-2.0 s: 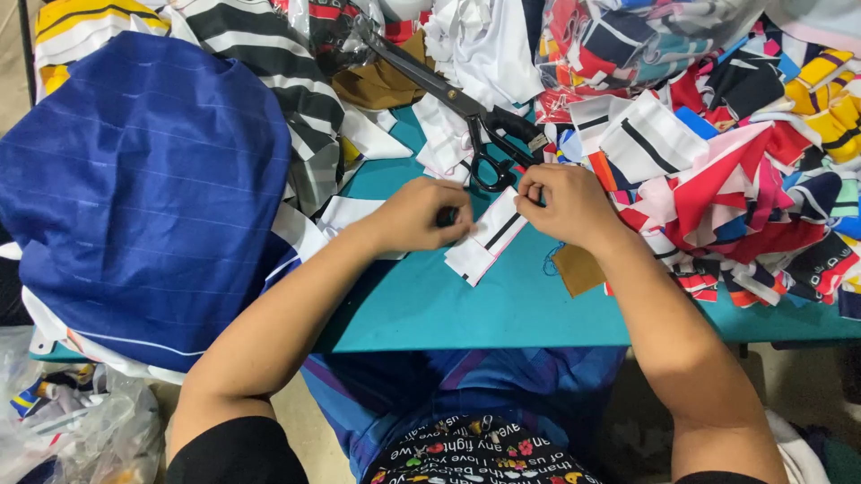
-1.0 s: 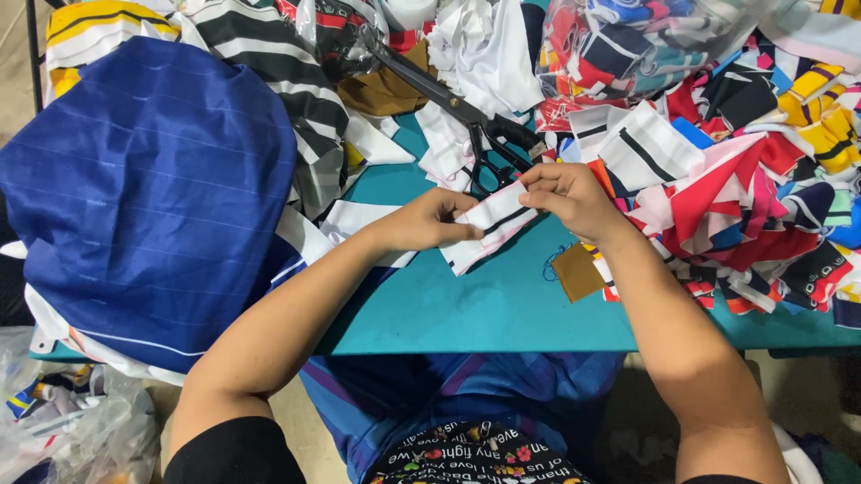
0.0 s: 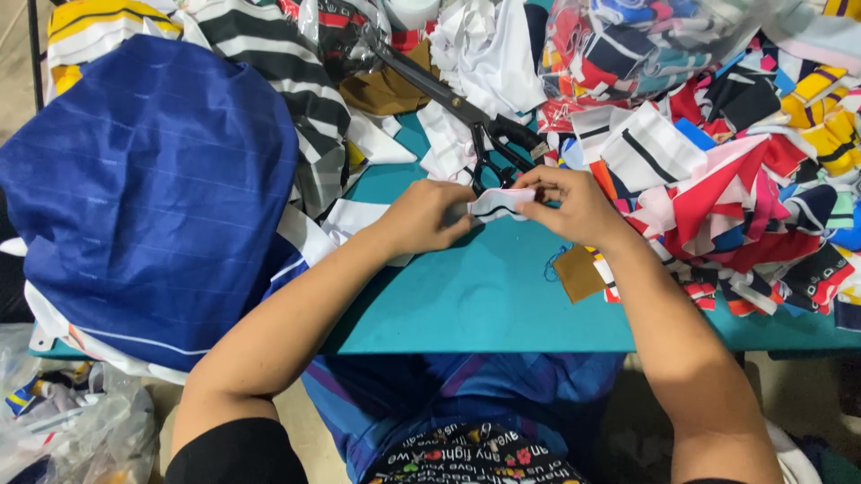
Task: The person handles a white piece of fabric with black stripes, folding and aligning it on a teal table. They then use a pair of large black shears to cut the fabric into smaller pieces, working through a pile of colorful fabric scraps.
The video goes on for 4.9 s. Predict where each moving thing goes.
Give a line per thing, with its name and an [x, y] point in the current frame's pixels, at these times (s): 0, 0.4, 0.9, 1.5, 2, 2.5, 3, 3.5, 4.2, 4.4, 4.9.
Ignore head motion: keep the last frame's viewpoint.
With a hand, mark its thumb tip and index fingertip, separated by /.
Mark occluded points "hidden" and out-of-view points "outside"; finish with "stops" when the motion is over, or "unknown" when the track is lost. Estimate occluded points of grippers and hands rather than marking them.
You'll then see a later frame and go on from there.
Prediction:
short white and pink fabric piece with black stripe: [499, 204] [506, 207] [502, 212] [486, 224] [485, 235] [485, 233] [488, 216] [492, 206] [500, 204] [496, 203] [491, 206]
left hand: [473, 218]/[479, 206] [482, 214]/[486, 215] [486, 222]/[497, 220] [481, 213]/[484, 221] [482, 229]/[494, 230] [479, 228]/[495, 224] [475, 220]/[487, 214] [478, 218]/[479, 185] [490, 222]/[496, 195] [481, 209]/[481, 197] [479, 210]/[481, 202]
right hand: [520, 207]/[513, 191] [538, 176]/[539, 168] [529, 178]/[531, 177] [510, 189]/[512, 191] [500, 225]/[492, 208] [499, 226]/[503, 223] [502, 216]/[500, 205] [500, 209]/[493, 188] [502, 202]/[494, 201] stops

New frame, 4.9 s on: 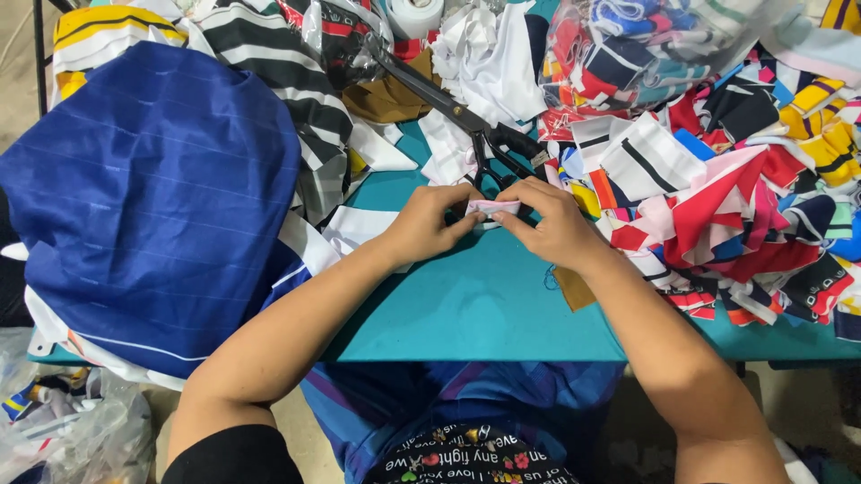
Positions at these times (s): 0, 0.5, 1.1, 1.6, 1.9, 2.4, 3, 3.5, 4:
short white and pink fabric piece with black stripe: [492, 211] [491, 215] [494, 226] [486, 211] [488, 214] [488, 216] [491, 216] [493, 216] [503, 191]
left hand: [481, 215]/[483, 207] [485, 224]/[492, 201] [483, 229]/[483, 226] [481, 215]/[487, 204] [482, 220]/[487, 208] [480, 218]/[482, 210] [479, 211]/[483, 204] [481, 211]/[485, 205] [500, 202]/[505, 192]
right hand: [499, 212]/[497, 207] [501, 212]/[497, 205] [492, 222]/[488, 211] [489, 213]/[488, 203] [488, 215]/[482, 207] [488, 219]/[483, 211] [499, 212]/[488, 199] [504, 210]/[488, 207] [507, 195]/[502, 186]

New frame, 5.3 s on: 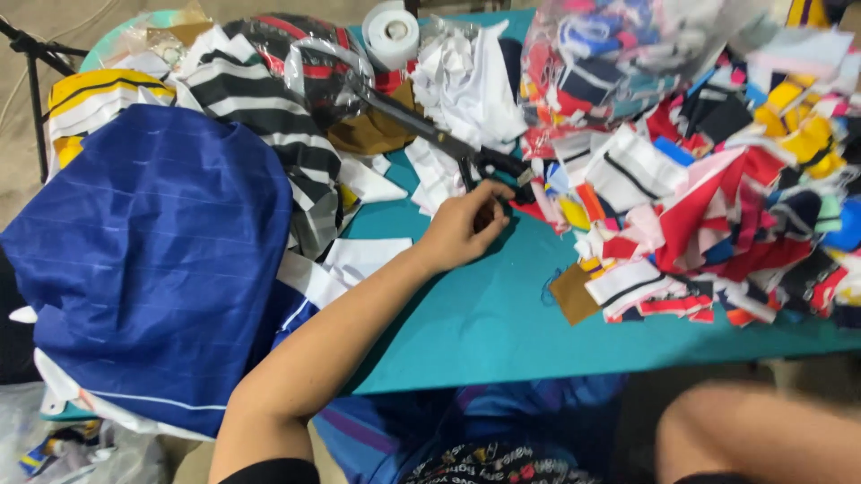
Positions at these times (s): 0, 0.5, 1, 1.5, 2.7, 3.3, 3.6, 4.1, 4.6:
long white fabric strip with black stripe: [632, 169] [632, 169] [632, 169] [632, 169] [607, 208] [494, 273] [480, 256] [449, 256] [454, 242]
bunch of red, pink and white fabric scraps: [710, 204] [710, 204] [710, 204] [710, 204] [723, 222] [711, 162] [713, 170] stops
left hand: [505, 217]/[512, 196] [509, 217]/[516, 202] [523, 238]/[522, 235] [517, 254]/[515, 247] [538, 218]/[525, 218] [483, 242]/[438, 257] [463, 232]/[479, 243] [439, 183]/[453, 184] [453, 199]/[463, 165]

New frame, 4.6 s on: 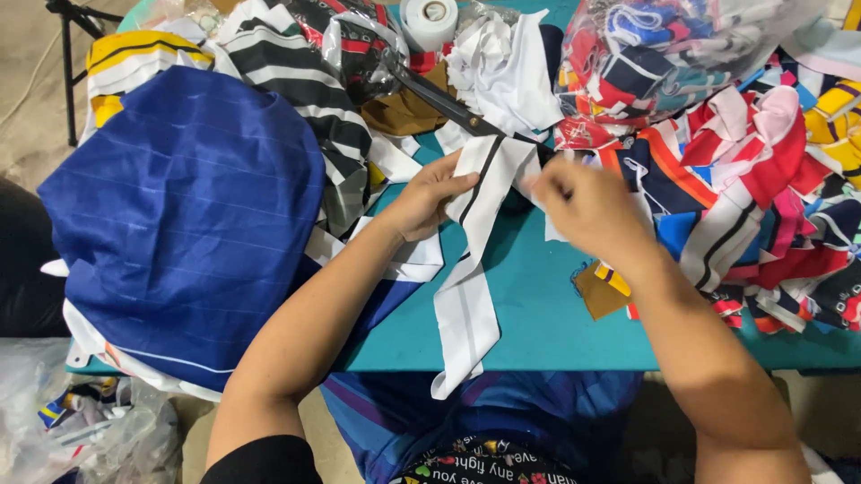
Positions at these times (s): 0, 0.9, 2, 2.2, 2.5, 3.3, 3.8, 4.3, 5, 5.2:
long white fabric strip with black stripe: [479, 222] [507, 228] [573, 179] [577, 172] [522, 207] [482, 214] [480, 212] [510, 204] [506, 227] [510, 227]
left hand: [482, 178]/[493, 146] [463, 171]/[483, 142] [517, 223]/[513, 218] [512, 240]/[511, 252] [512, 205]/[516, 206] [444, 143]/[458, 163] [437, 132]/[454, 160] [457, 142]/[440, 134] [499, 200]/[501, 198] [515, 234]/[518, 233]
right hand: [531, 180]/[541, 190] [513, 220]/[490, 213] [590, 196]/[569, 150] [595, 164]/[571, 121] [524, 196]/[510, 151] [482, 241]/[468, 228] [482, 244]/[467, 227] [507, 210]/[505, 156] [552, 206]/[543, 190] [566, 170]/[561, 125]

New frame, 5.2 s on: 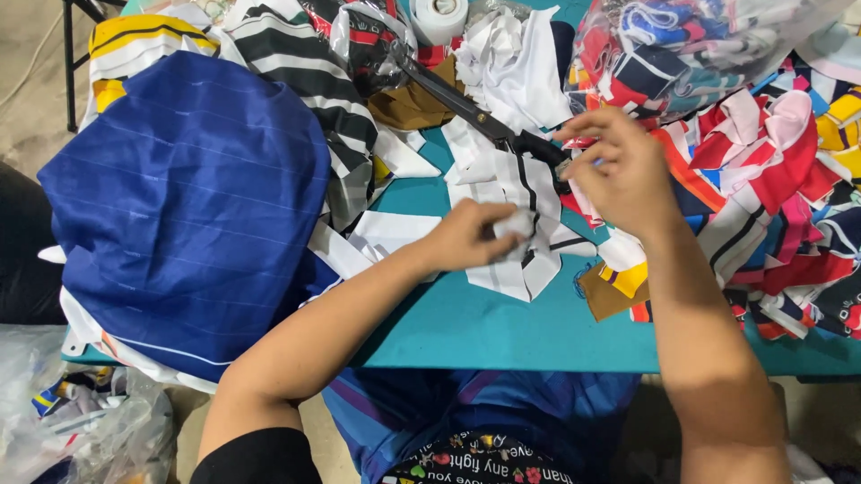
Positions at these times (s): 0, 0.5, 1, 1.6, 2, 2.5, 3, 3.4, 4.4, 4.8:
long white fabric strip with black stripe: [514, 226] [506, 236] [509, 249] [508, 250] [510, 251] [508, 252] [512, 248] [512, 250] [483, 228] [469, 175]
large black shears: [495, 130] [495, 130] [486, 128] [482, 129] [483, 129] [501, 150] [582, 138] [602, 200] [610, 188] [537, 185]
left hand: [518, 233]/[521, 232] [526, 272]/[512, 277] [521, 271]/[504, 272] [519, 268]/[512, 268] [517, 268]/[512, 266] [518, 267]/[514, 268] [525, 274]/[490, 257] [524, 274]/[488, 257] [489, 143]/[478, 120] [481, 58]/[474, 22]
right hand: [572, 170]/[568, 125] [505, 183]/[500, 177] [495, 180]/[497, 154] [505, 156]/[513, 136] [519, 184]/[524, 141] [521, 186]/[529, 171] [589, 197]/[621, 165] [619, 267]/[639, 233] [600, 267]/[621, 221] [542, 244]/[534, 220]

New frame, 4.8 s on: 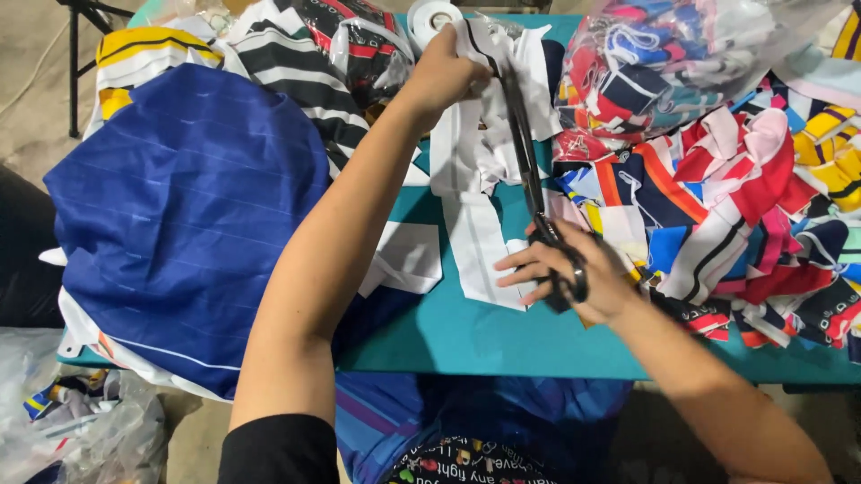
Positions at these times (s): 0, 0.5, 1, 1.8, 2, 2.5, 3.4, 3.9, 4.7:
long white fabric strip with black stripe: [468, 181] [457, 162] [473, 123] [482, 166] [479, 160] [479, 159] [486, 159] stops
large black shears: [533, 188] [505, 192] [583, 110] [579, 167] [580, 197] [541, 233] [528, 233] [514, 215] [584, 210]
left hand: [481, 70]/[474, 37] [439, 67]/[421, 40] [465, 110]/[443, 64] [491, 185]/[455, 146] [485, 174]/[434, 123] [487, 162]/[491, 134] [479, 138]/[478, 118] [464, 140]/[474, 126] [468, 143]/[474, 129]
right hand: [538, 248]/[531, 225] [507, 262]/[527, 221] [558, 165]/[593, 135] [577, 239]/[604, 200] [567, 265]/[581, 229] [592, 295]/[526, 269] [577, 316]/[512, 276] [566, 273]/[499, 246] [559, 299]/[599, 243]

